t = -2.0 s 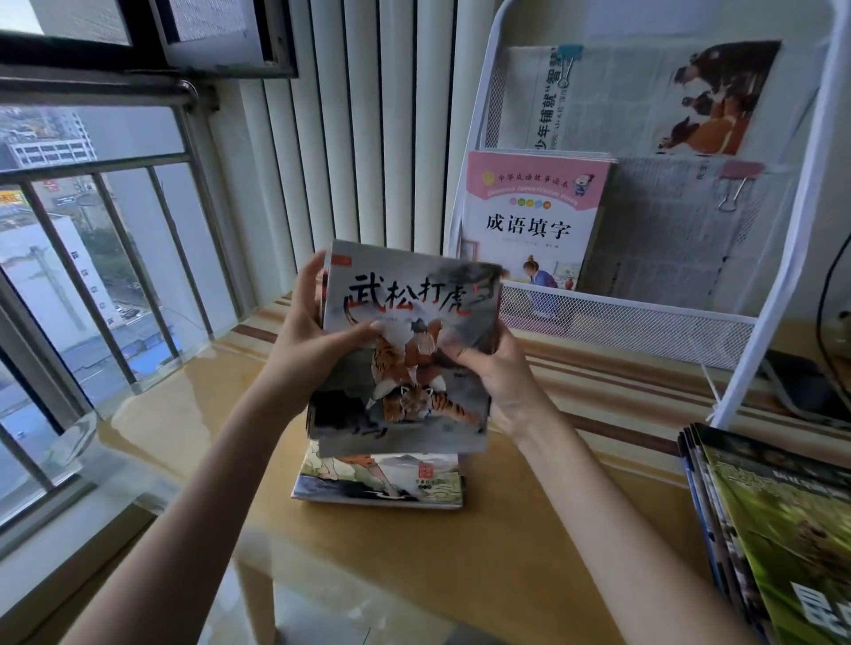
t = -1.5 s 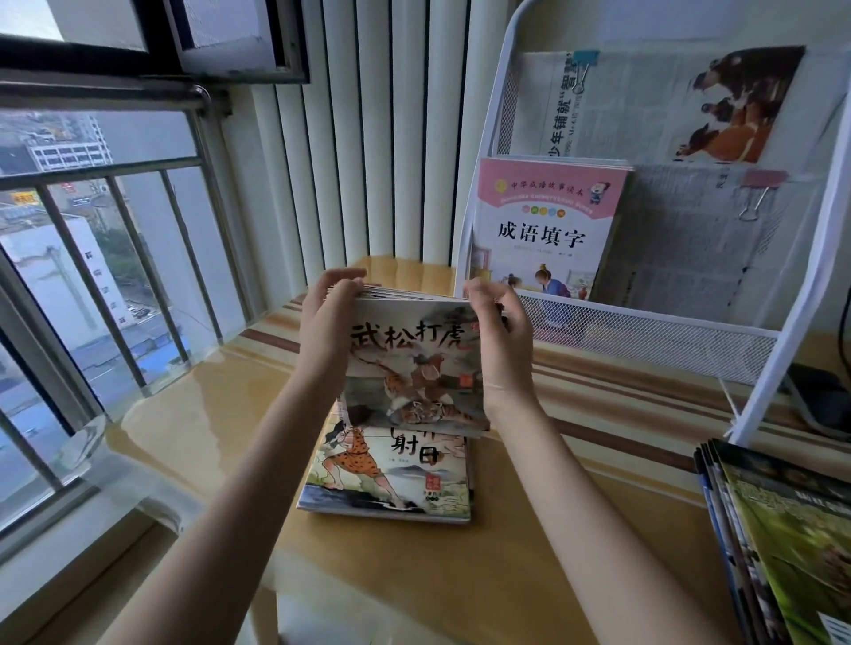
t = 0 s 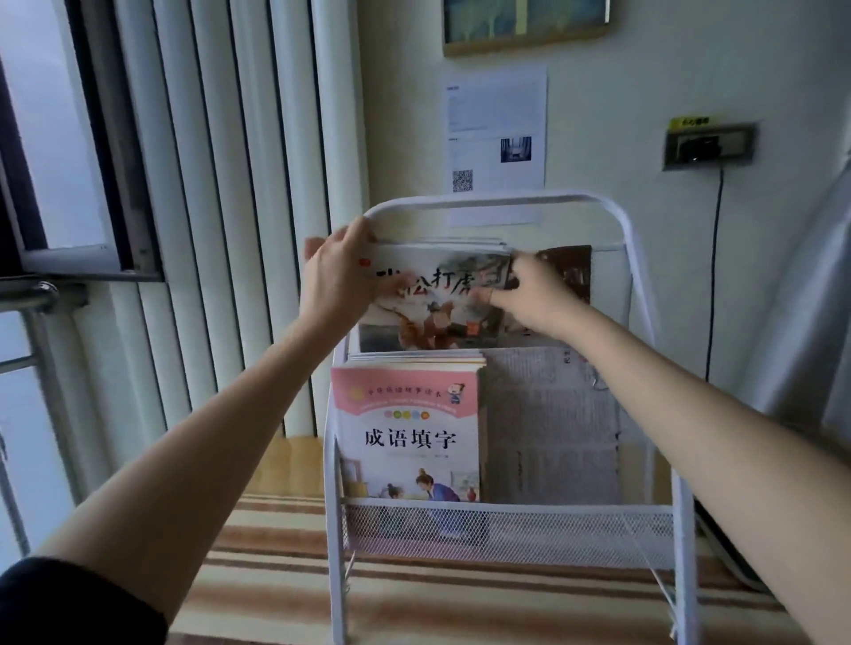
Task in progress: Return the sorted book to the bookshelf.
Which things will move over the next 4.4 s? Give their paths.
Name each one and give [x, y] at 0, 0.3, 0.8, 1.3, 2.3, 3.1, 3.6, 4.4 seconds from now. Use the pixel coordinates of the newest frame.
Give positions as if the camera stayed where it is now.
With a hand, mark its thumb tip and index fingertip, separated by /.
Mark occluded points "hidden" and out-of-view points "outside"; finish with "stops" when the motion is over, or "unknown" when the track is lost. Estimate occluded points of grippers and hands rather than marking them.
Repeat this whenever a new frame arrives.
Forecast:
stack of gray tiger-cover storybooks: [428, 303] [419, 324] [427, 323] [436, 324] [415, 326] stops
stack of green insect encyclopedias: outside outside outside outside outside outside [634, 595] [583, 383]
left hand: [408, 272]/[373, 238] [406, 322]/[395, 281] [415, 313]/[402, 287] [413, 319]/[398, 280] outside outside/[675, 609] [604, 616]/[553, 560] [533, 399]/[461, 322]
right hand: [465, 292]/[474, 273] [451, 331]/[471, 337] [461, 315]/[499, 355] [483, 324]/[502, 356] outside outside/[831, 641] [700, 604]/[687, 573] [607, 363]/[620, 342]

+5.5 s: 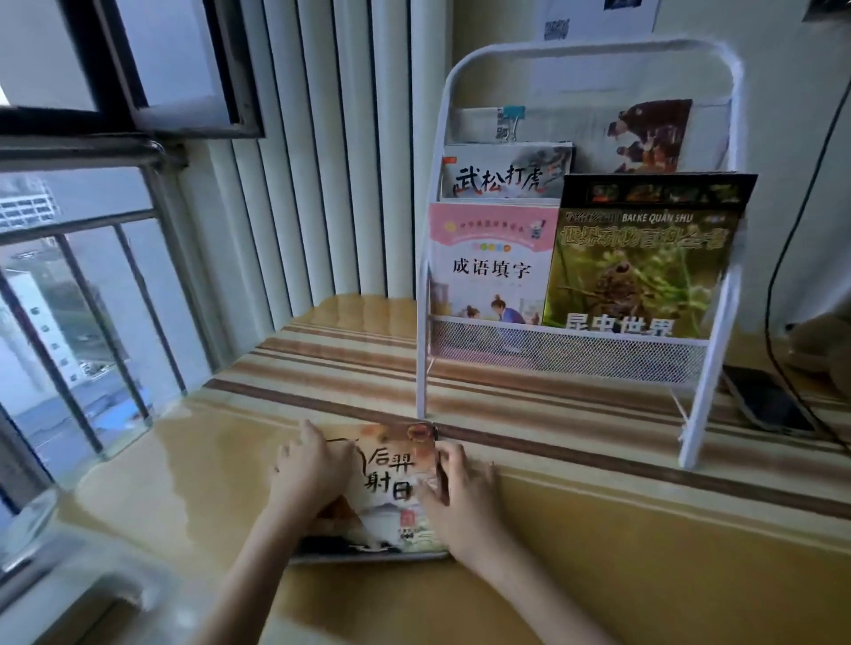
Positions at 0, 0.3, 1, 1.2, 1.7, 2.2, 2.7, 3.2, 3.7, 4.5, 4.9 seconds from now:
stack of orange archer-cover storybooks: [375, 489] [367, 492] [433, 448] [432, 443] [685, 2] [673, 86] [657, 135] [741, 158] stops
stack of green insect encyclopedias: [638, 269] [638, 269] [638, 269] [638, 269] [638, 269] [638, 269] [638, 269] [638, 269] [638, 269] [638, 269] [701, 327]
white metal book rack: [572, 259] [572, 259] [572, 259] [572, 259] [572, 259] [572, 259] [572, 259] [572, 259] [569, 257] [605, 309] [606, 303]
stack of pink idiom books: [489, 269] [489, 269] [489, 269] [489, 269] [489, 269] [489, 269] [489, 269] [489, 269] [489, 269] [489, 269] [470, 318]
left hand: [348, 438]/[305, 423] [330, 429]/[323, 436] [422, 431]/[401, 394] [418, 426]/[396, 399] [635, 18]/outside [636, 114]/[610, 95] [627, 122]/[604, 150] [425, 145]/[425, 163] [414, 257]/[427, 301] [380, 298]/[377, 305] [601, 209]/[576, 225]
right hand: [410, 471]/[433, 437] [405, 466]/[428, 443] [463, 427]/[478, 392] [461, 429]/[480, 404] [679, 22]/[721, 19] [676, 102]/[736, 72] [673, 125]/[665, 111] [742, 241]/[722, 269] [747, 255]/[714, 318] outside [669, 127]/[695, 196]

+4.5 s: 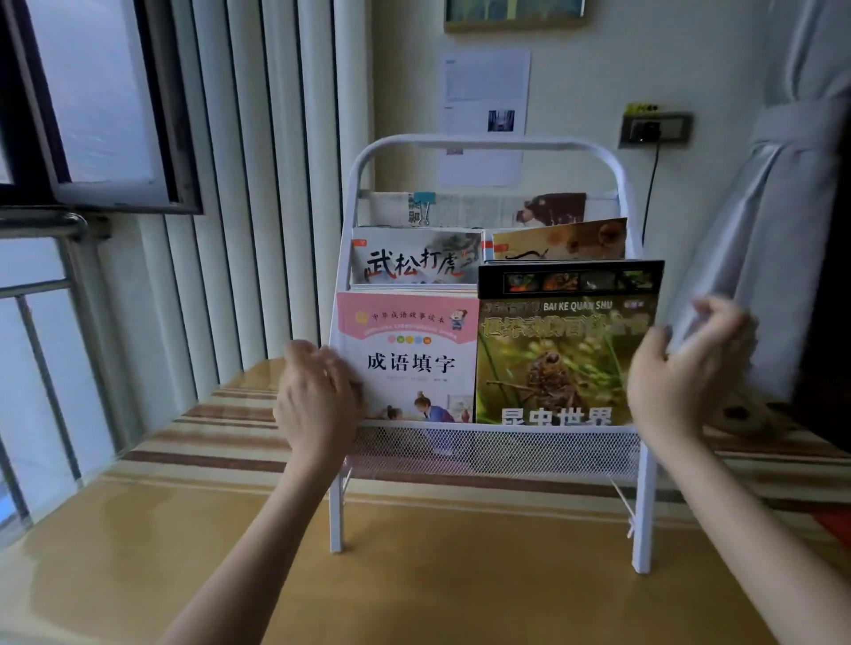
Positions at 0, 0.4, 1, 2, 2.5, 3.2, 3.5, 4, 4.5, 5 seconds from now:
stack of gray tiger-cover storybooks: [415, 258] [415, 258] [415, 258] [415, 258] [415, 258] [415, 258] [415, 258] [415, 258] [415, 258] [434, 259]
left hand: [316, 350]/[313, 357] [479, 275]/[467, 287] [480, 273]/[463, 299] [473, 297]/[453, 307] [397, 256]/[386, 295] [397, 266]/[394, 283] [402, 273]/[399, 286] [410, 355]/[410, 275] [425, 266]/[406, 278] [438, 252]/[442, 218]
right hand: [663, 329]/[686, 308] [514, 224]/[540, 267] [521, 229]/[549, 281] [472, 259]/[476, 263] [414, 246]/[460, 301] [417, 268]/[420, 271] [407, 278]/[408, 270] [421, 345]/[412, 274] [426, 236]/[428, 215] [466, 243]/[489, 238]

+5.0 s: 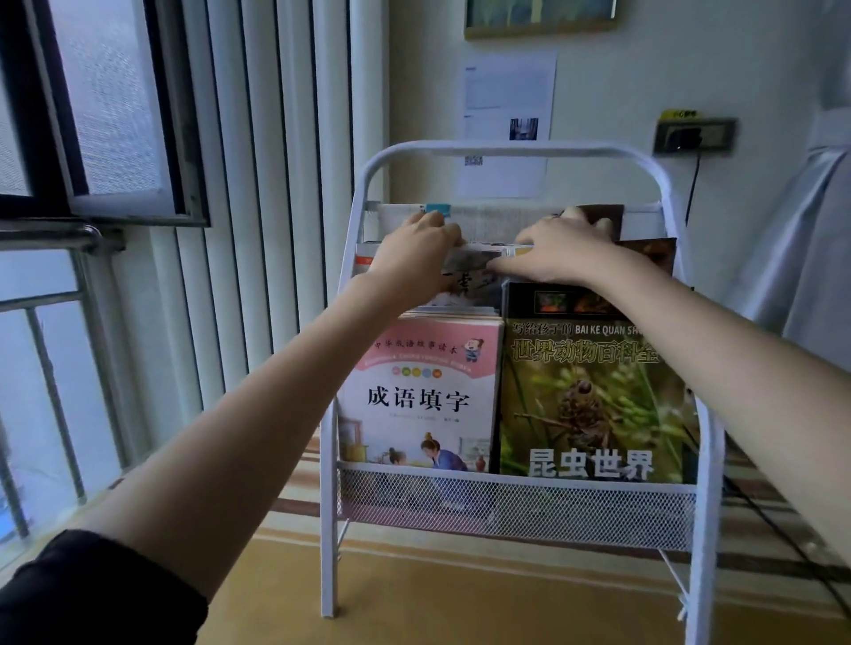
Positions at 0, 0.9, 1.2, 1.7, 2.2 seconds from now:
stack of gray tiger-cover storybooks: [449, 277] [437, 279] [430, 278] [439, 277] [439, 277]
white metal book rack: [516, 383] [516, 383] [516, 383] [516, 383] [526, 365]
stack of pink idiom books: [419, 399] [419, 399] [419, 399] [418, 395] [433, 377]
left hand: [454, 270]/[459, 232] [428, 256]/[408, 229] [421, 241]/[400, 240] [351, 326]/[350, 337] [388, 328]/[364, 369]
right hand: [486, 260]/[513, 254] [492, 230]/[489, 237] [464, 250]/[485, 242] [644, 308]/[672, 278] [691, 328]/[686, 379]

